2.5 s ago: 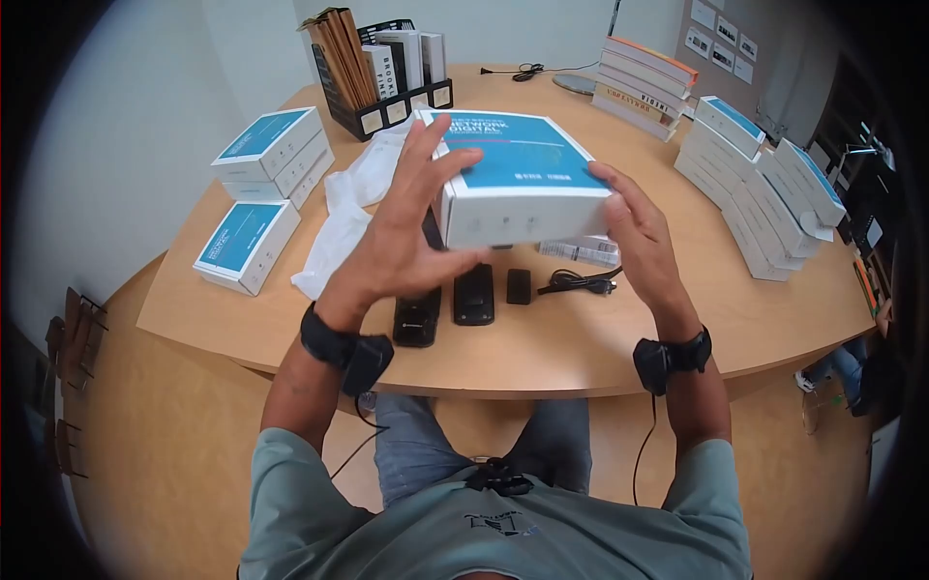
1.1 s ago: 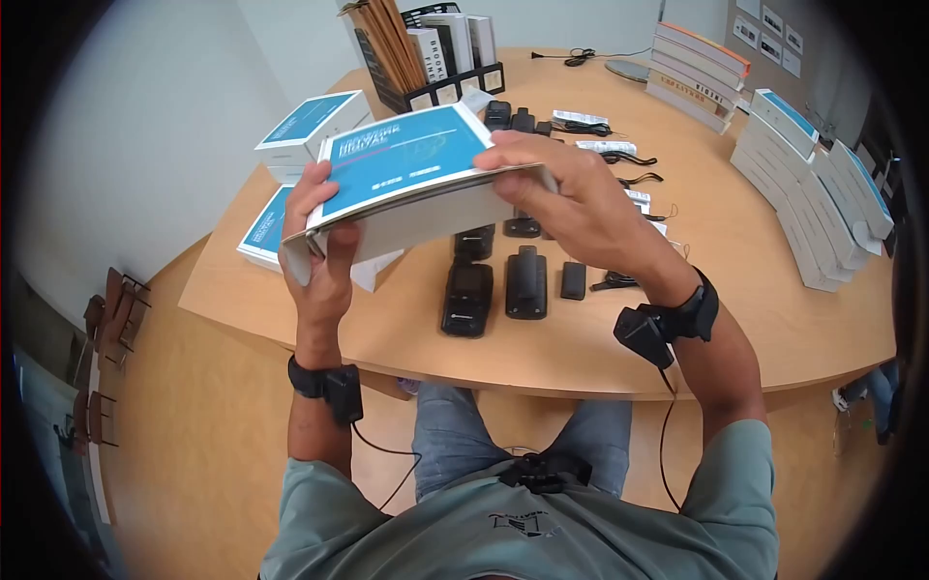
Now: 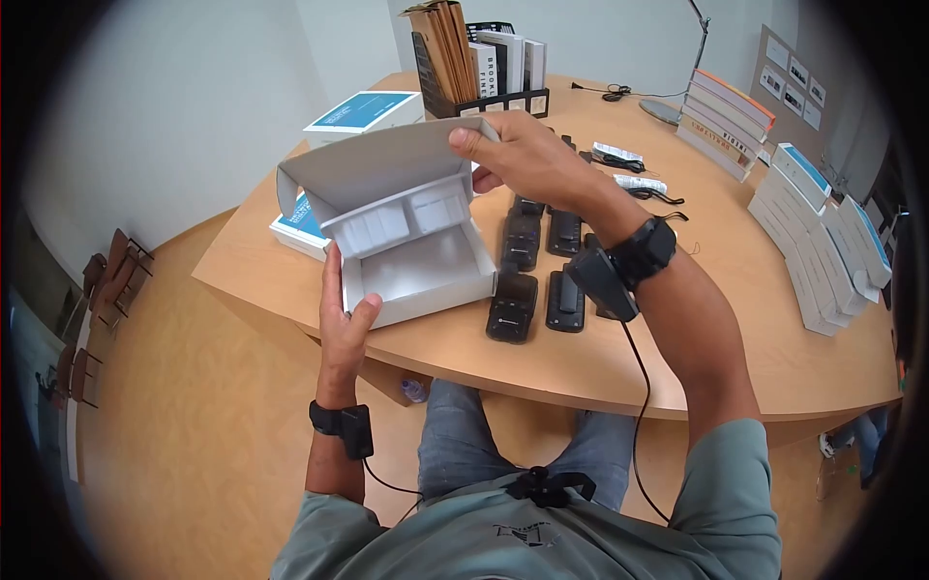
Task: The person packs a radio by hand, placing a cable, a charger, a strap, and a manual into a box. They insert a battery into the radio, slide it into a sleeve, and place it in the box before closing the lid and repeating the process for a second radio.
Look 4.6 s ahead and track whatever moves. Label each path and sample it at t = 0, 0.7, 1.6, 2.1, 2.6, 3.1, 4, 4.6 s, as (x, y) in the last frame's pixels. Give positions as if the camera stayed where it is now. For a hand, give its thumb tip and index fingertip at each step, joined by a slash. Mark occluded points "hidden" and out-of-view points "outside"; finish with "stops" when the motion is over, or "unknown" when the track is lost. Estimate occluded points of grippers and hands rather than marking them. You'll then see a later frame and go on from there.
bundled black cable and strap: (659, 295) (659, 295) (659, 295) (659, 295) (659, 295) (661, 301) (669, 312) (546, 173)
left hand: (377, 297)/(333, 242) (355, 274)/(339, 243) (366, 275)/(360, 256) (333, 204)/(328, 180) (340, 194)/(338, 170) (333, 205)/(332, 180) (333, 206)/(329, 179) (335, 205)/(327, 173)
right hand: (449, 133)/(450, 154) (468, 215)/(458, 210) (448, 88)/(448, 109) (434, 103)/(434, 122) (668, 238)/(663, 235) (678, 319)/(670, 302) (678, 334)/(679, 322) (564, 193)/(561, 199)

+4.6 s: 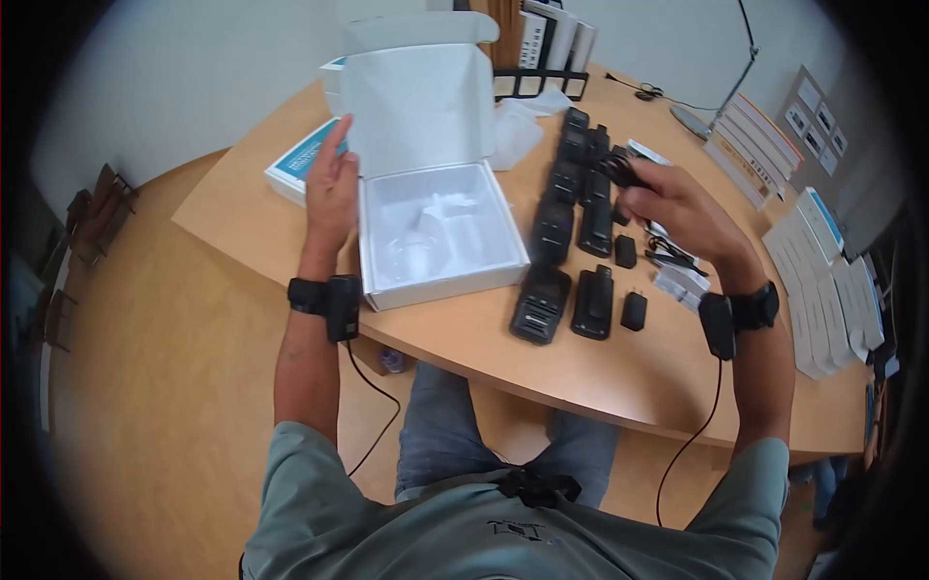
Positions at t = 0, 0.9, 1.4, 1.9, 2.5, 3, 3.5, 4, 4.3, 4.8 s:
bundled black cable and strap: (621, 171) (406, 207) (392, 211) (383, 212) (407, 210) stops
black charger plug: (634, 310) (634, 310) (634, 310) (634, 310) (634, 310) (638, 277) (406, 253) (414, 267) stops
folded white paper manual: (678, 289) (678, 289) (678, 289) (678, 289) (678, 289) (678, 289) (678, 289) (678, 289) (678, 289) (680, 315)
right hand: (630, 196)/(623, 201) (434, 187)/(425, 182) (388, 205)/(397, 207) (383, 219)/(395, 223) (649, 288)/(645, 268) (635, 297)/(639, 268) (417, 269)/(426, 247) (566, 285)/(567, 271) (708, 289)/(710, 273) (692, 326)/(693, 311)

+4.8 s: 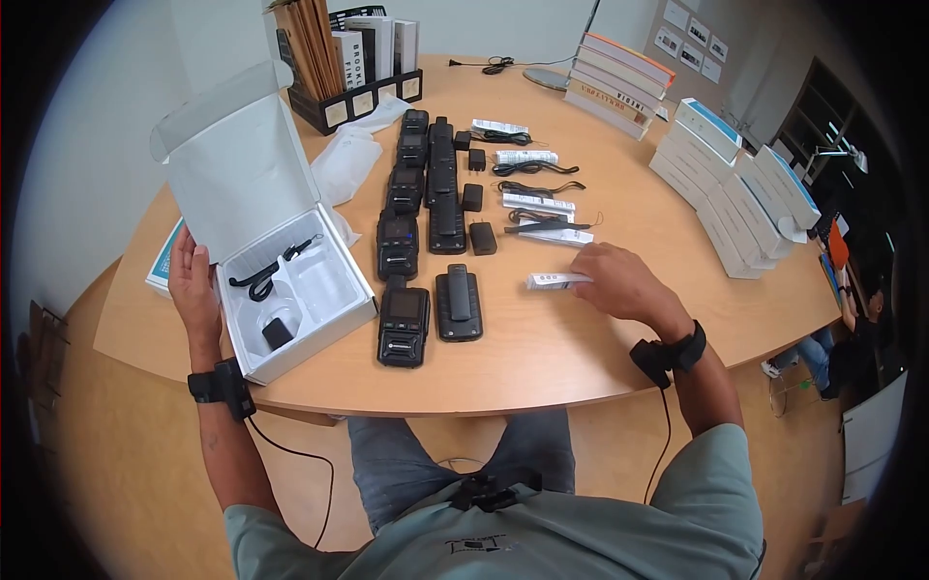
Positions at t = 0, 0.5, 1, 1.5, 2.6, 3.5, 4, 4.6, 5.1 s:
folded white paper manual: (562, 281) (376, 218) (258, 263) (265, 266) (274, 254) stops
black battery with belt clip: (459, 303) (459, 303) (459, 303) (459, 303) (459, 303) (469, 306) (483, 291) (484, 276) (450, 311)
black handheld radio: (402, 323) (402, 323) (402, 323) (402, 323) (402, 323) (402, 323) (412, 321) (404, 309) (430, 303)
left hand: (197, 246)/(191, 222) (202, 248)/(193, 220) (201, 248)/(193, 219) (201, 248)/(193, 219) (210, 256)/(188, 215) (208, 242)/(188, 210) (437, 347)/(411, 304) (411, 340)/(393, 282) (402, 279)/(430, 256)
right hand: (579, 288)/(576, 272) (413, 226)/(428, 211) (281, 249)/(286, 237) (281, 250)/(277, 253) (416, 257)/(389, 231) (475, 339)/(451, 282) (487, 327)/(469, 265) (491, 323)/(470, 250) (464, 365)/(446, 272)

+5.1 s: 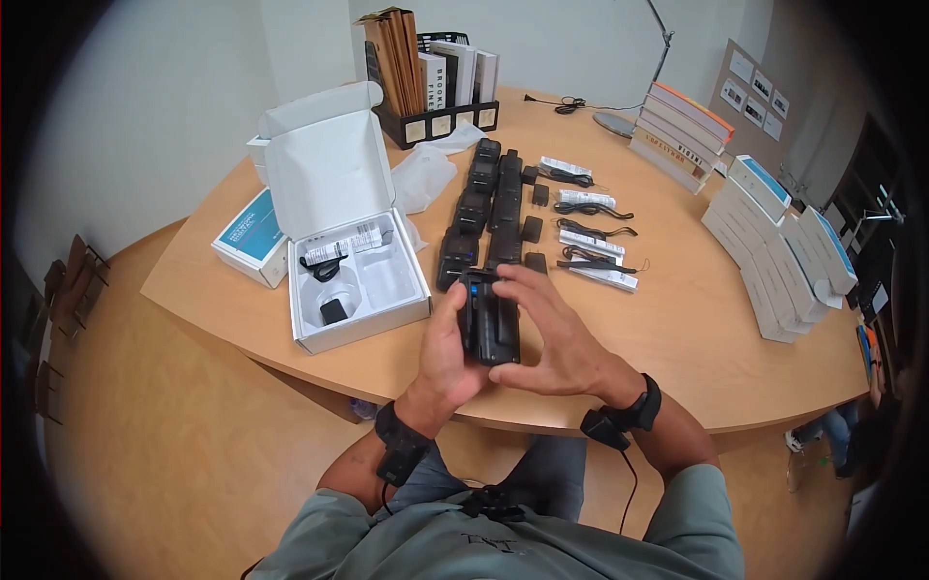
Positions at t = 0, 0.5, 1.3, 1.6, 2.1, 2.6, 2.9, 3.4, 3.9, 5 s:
black battery with belt clip: (496, 322) (484, 317) (481, 313) (481, 312) (475, 311) (415, 333) (407, 332) (411, 338) (540, 264) (662, 241)
black handheld radio: (479, 316) (475, 317) (472, 315) (471, 314) (467, 316) (410, 338) (408, 338) (412, 342) (523, 259) (646, 239)
translucent white plastic sleeve: (412, 233) (412, 233) (412, 233) (412, 233) (412, 233) (412, 233) (416, 232) (415, 142) (563, 222) (588, 224)
left hand: (459, 287)/(487, 272) (447, 283)/(478, 270) (436, 286)/(472, 265) (435, 287)/(473, 266) (436, 290)/(467, 268) (379, 308)/(405, 282) (370, 305)/(401, 282) (374, 312)/(408, 289) (526, 216)/(558, 234) (537, 256)/(546, 263)
right hand: (501, 371)/(500, 286) (487, 376)/(476, 319) (492, 376)/(471, 339) (503, 366)/(471, 338) (497, 363)/(473, 336) (425, 203)/(440, 205) (405, 215)/(413, 227) (440, 145)/(443, 160) (584, 235)/(582, 250) (684, 232)/(637, 203)

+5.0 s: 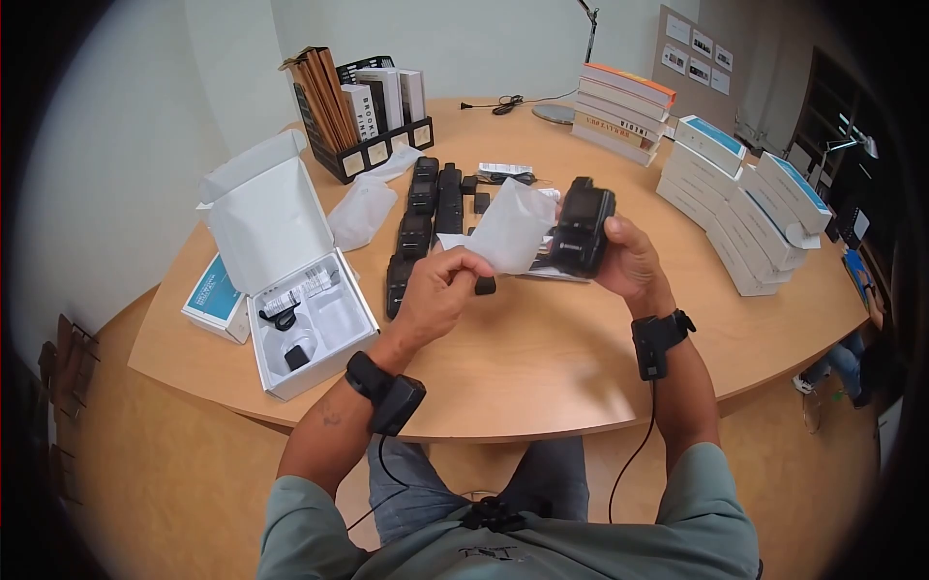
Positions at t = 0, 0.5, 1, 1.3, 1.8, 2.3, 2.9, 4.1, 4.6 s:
black battery with belt clip: (589, 229) (582, 239) (591, 215) (571, 215) (570, 213) (553, 232) (514, 246) hidden hidden
black handheld radio: (581, 229) (569, 237) (582, 209) (564, 211) (560, 218) (544, 237) (504, 261) (471, 306) (470, 326)
translucent white plastic sleeve: (508, 229) (508, 253) (493, 273) (518, 276) (517, 283) (515, 296) (495, 314) (468, 324) (465, 341)
left hand: (473, 270)/(484, 274) (489, 272)/(469, 237) (492, 278)/(486, 271) (507, 286)/(492, 284) (507, 295)/(488, 291) (528, 293)/(505, 266) (517, 283)/(511, 260) (471, 241)/(473, 257) (482, 249)/(488, 274)
right hand: (614, 214)/(563, 194) (594, 219)/(549, 210) (614, 190)/(577, 181) (580, 188)/(574, 170) (535, 222)/(577, 172) (519, 224)/(561, 195) (511, 253)/(512, 219) (497, 280)/(498, 285) (496, 273)/(501, 282)

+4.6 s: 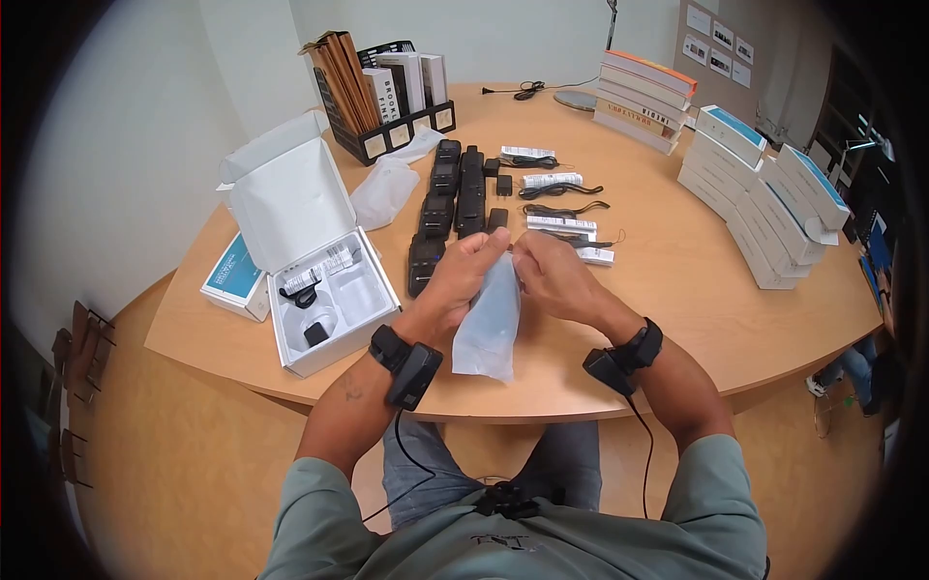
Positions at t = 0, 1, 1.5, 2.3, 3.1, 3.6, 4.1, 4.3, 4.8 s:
black handheld radio: (492, 304) (517, 285) (495, 256) (395, 251) (334, 286) (352, 303) stops
translucent white plastic sleeve: (488, 316) (516, 280) (492, 252) (387, 246) (333, 284) (351, 301) stops
left hand: (505, 227)/(511, 253) (520, 244)/(531, 240) (449, 195)/(475, 200) (332, 182)/(340, 184) (317, 249)/(330, 255) (340, 279)/(340, 266) (362, 278)/(357, 254) (365, 276)/(358, 257) (325, 254)/(333, 248)
right hand: (519, 252)/(524, 261) (549, 216)/(553, 217) (489, 292)/(494, 248) (383, 260)/(373, 211) (328, 303)/(346, 264) (371, 333)/(362, 305) (384, 340)/(382, 320) (386, 338)/(386, 318) (380, 326)/(384, 308)

